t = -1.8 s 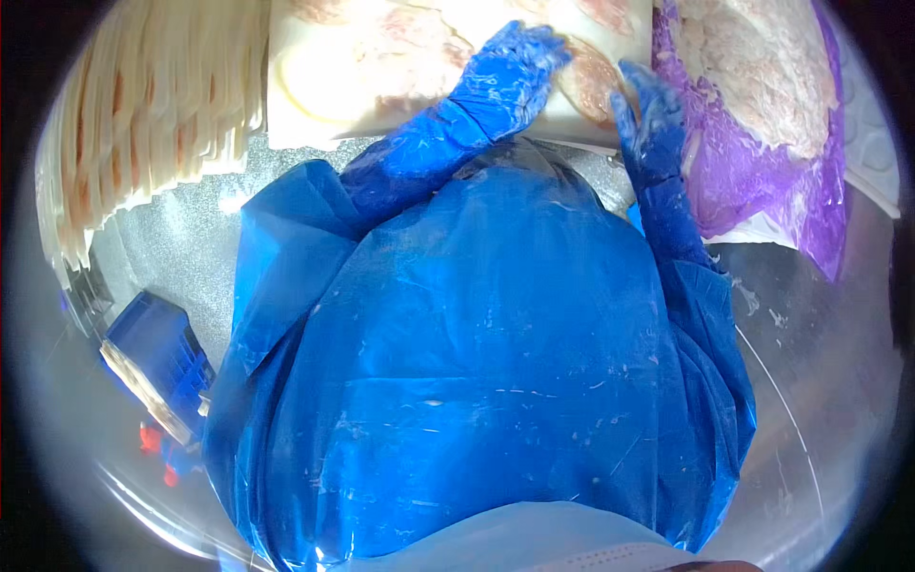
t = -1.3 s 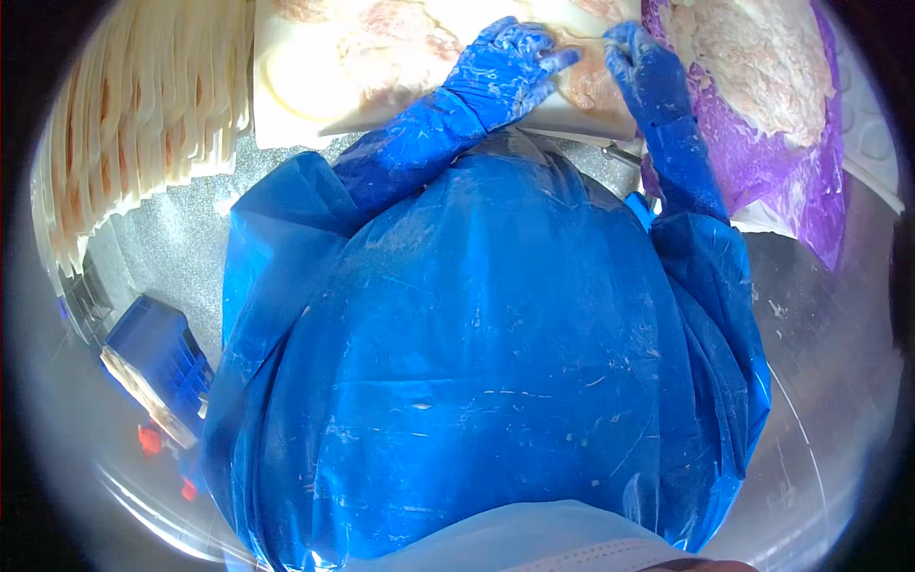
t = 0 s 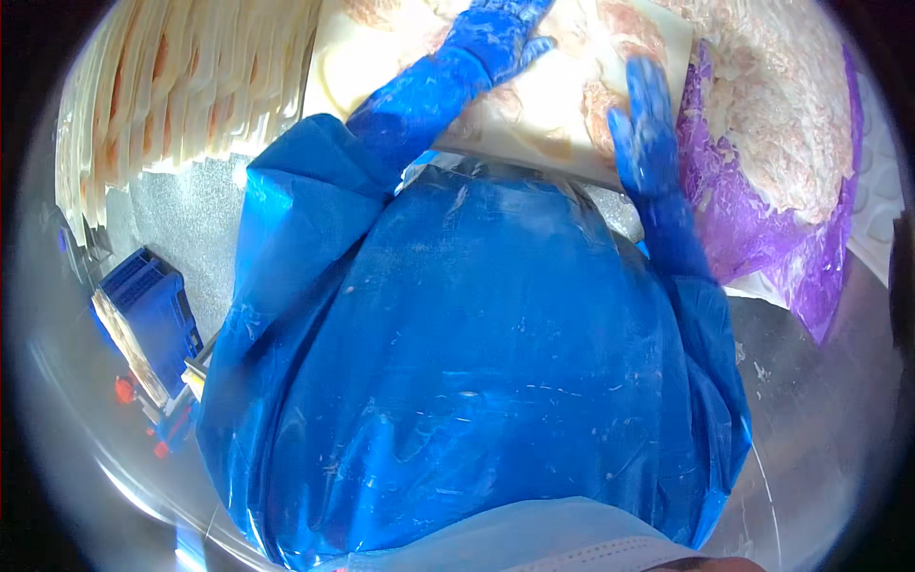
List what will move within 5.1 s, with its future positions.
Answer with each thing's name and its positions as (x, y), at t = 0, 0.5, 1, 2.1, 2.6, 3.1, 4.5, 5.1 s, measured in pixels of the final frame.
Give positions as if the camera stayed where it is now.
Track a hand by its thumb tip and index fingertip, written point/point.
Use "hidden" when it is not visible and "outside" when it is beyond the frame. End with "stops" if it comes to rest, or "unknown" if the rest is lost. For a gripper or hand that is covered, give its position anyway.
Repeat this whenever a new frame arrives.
lump of raw pink meat: (479, 100) (474, 87) (463, 84) (447, 99) stops
left hand: (544, 33)/outside (453, 47)/(438, 26) (464, 72)/(460, 41) (351, 41)/(355, 25) (406, 46)/(408, 11) (439, 53)/(439, 35) outside (539, 36)/outside
right hand: (606, 110)/(628, 63) (519, 41)/(523, 3) (477, 71)/(480, 49) (447, 19)/outside (461, 61)/(452, 42) (499, 61)/(495, 47) (515, 107)/(511, 96) (512, 106)/(510, 91)

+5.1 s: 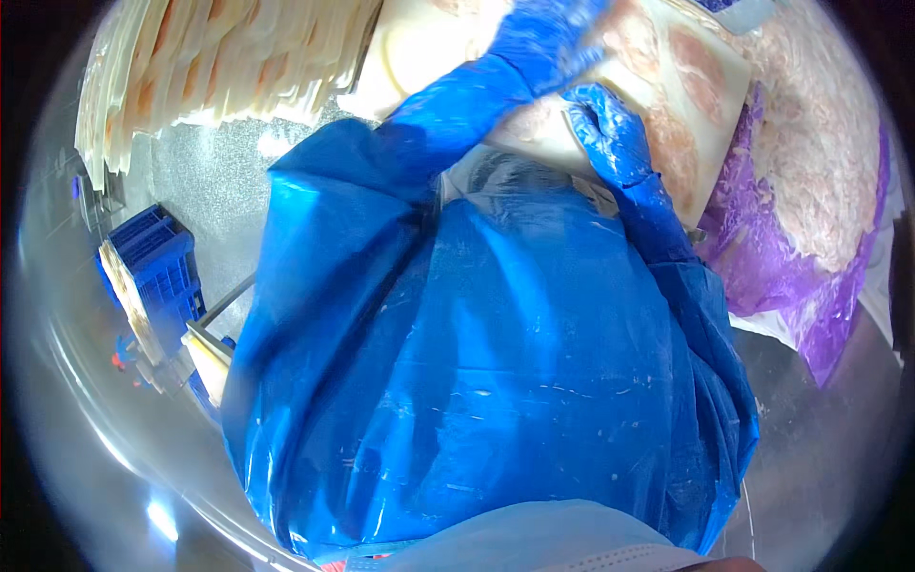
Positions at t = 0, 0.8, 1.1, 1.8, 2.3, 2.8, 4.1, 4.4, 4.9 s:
lump of raw pink meat: (526, 112) (525, 85) (506, 87) (518, 88) (606, 111) (613, 103) stops
piece of raw pink meat: hidden hidden hidden hidden hidden hidden (476, 80) (478, 78) (474, 61)
left hand: (604, 44)/outside (511, 74)/(507, 46) (488, 82)/(486, 44) (497, 82)/(500, 57) (613, 93)/(616, 80) (577, 77)/(594, 60) (462, 80)/(458, 51) (464, 71)/(471, 43) (484, 61)/(488, 51)
right hand: (570, 110)/(569, 95) (557, 83)/(563, 50) (562, 66)/(571, 47) (544, 93)/(550, 75) (632, 105)/(633, 83) (663, 133)/(670, 111) (538, 118)/(549, 61) (517, 75)/(533, 63) (490, 64)/(504, 38)

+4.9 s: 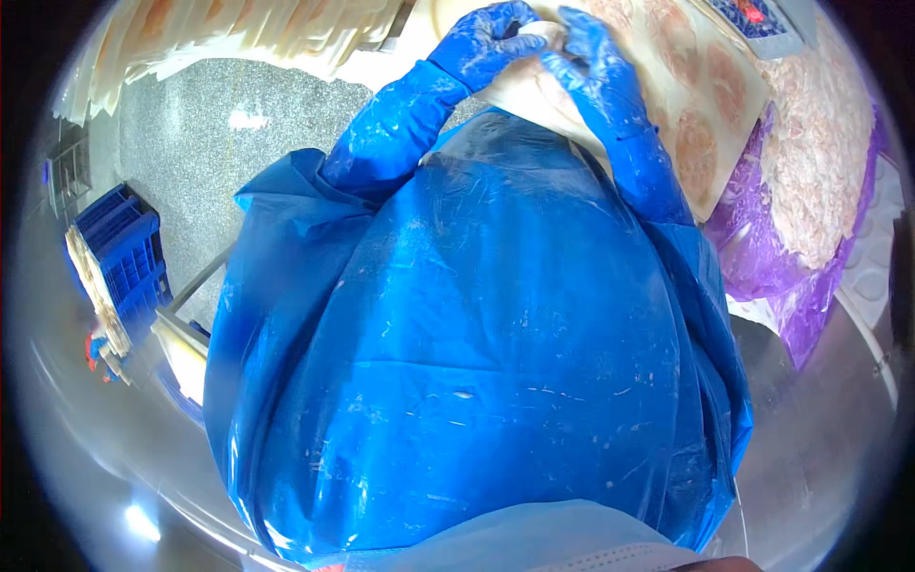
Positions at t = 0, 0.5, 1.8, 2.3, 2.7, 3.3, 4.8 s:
piece of raw pink meat: (543, 39) hidden hidden (456, 29) stops
left hand: (541, 41)/(544, 31) outside (540, 72)/(528, 26) (572, 75)/(575, 44) (537, 104)/(557, 66) (616, 168)/(651, 132) (615, 154)/(649, 138)
right hand: (550, 45)/(562, 23) (540, 54)/(526, 42) (574, 35)/(565, 23) (606, 43)/(599, 32) (699, 136)/(697, 118) (724, 198)/(727, 179) (708, 180)/(732, 167)

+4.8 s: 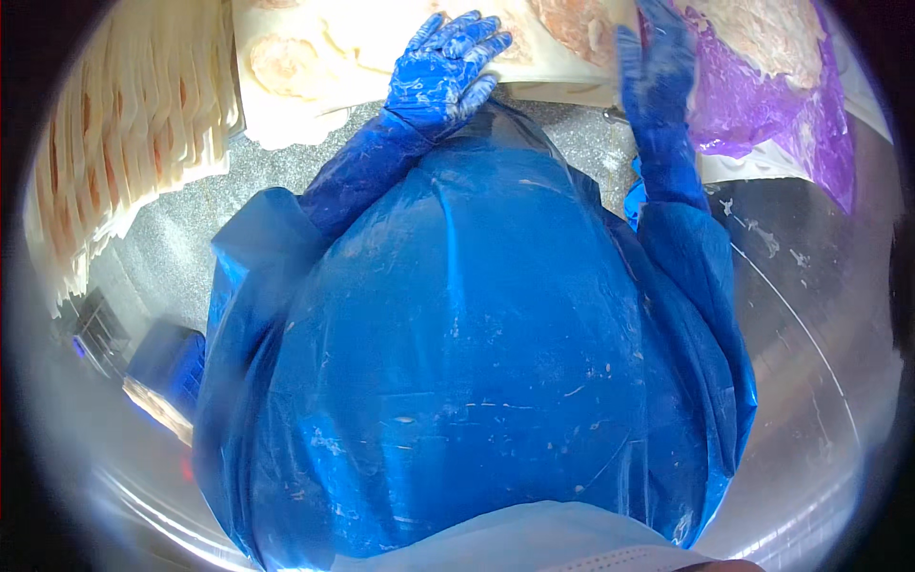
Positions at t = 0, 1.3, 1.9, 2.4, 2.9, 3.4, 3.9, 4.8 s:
pale strip of raw meat: hidden outside outside outside (367, 44) (357, 54) (358, 62) (343, 42)
left hand: (492, 75)/(512, 37) outside outside outside (357, 47)/(358, 28) (368, 61)/(367, 26) (389, 87)/(358, 35) (380, 69)/(340, 27)
right hand: (613, 38)/(628, 8) outside outside outside (415, 16)/(397, 1) (428, 42)/(405, 11) (397, 74)/(360, 24) outside

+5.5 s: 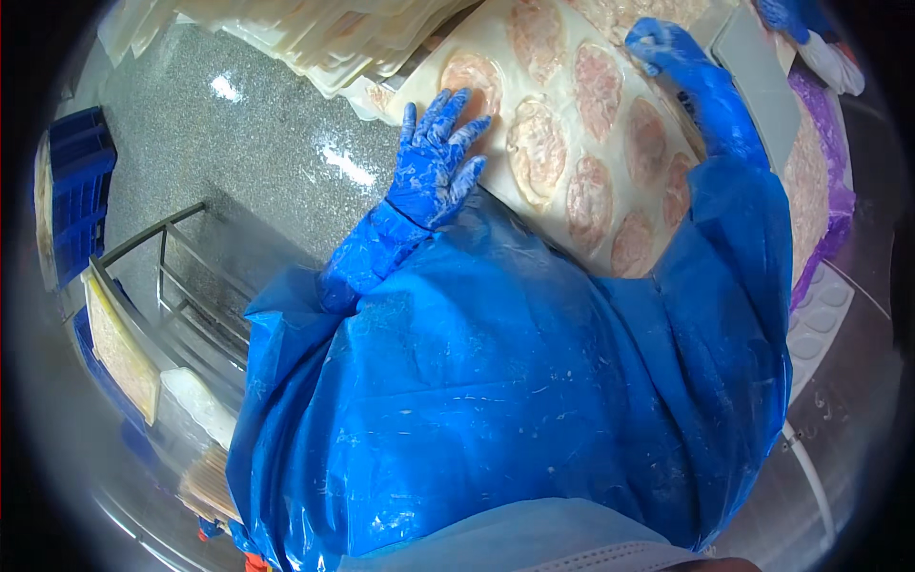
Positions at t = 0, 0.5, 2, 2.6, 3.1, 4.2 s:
white mold tray with oval meat portions: (575, 132) (575, 132) (575, 132) (575, 132) (575, 132) (572, 107)
left hand: (481, 162)/(488, 122) (468, 150)/(486, 108) (478, 177)/(505, 142) (401, 140)/(405, 92) (521, 128)/(523, 69) (479, 80)/(442, 30)
right hand: (638, 37)/(637, 26) (509, 222)/(502, 182) (491, 203)/(502, 154) (508, 111)/(538, 55) (595, 166)/(622, 130) unknown

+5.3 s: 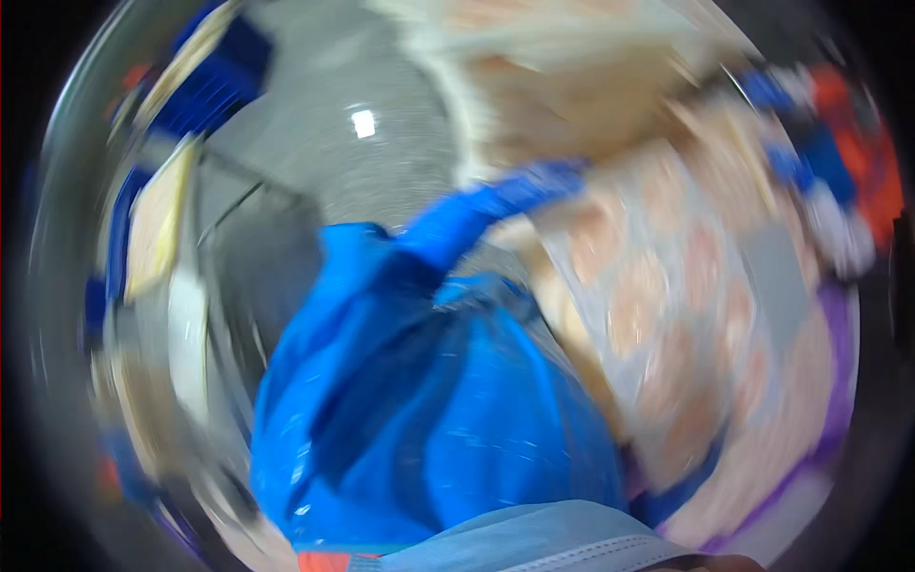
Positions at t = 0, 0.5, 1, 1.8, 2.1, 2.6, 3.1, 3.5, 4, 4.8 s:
white mold tray with oval meat portions: (669, 297) (769, 343) (766, 254) outside outside stops
handful of raw meat: hidden hidden hidden hidden hidden hidden hidden hidden (695, 481) (678, 455)
left hand: (577, 204)/(580, 167) (641, 134)/(654, 147) (720, 126)/(736, 146) (456, 147)/(502, 145) (415, 133)/(477, 122) (409, 122)/(478, 102) (428, 57)/(429, 32) (419, 57)/(420, 37) (368, 30)/(372, 1) (665, 413)/(675, 417)

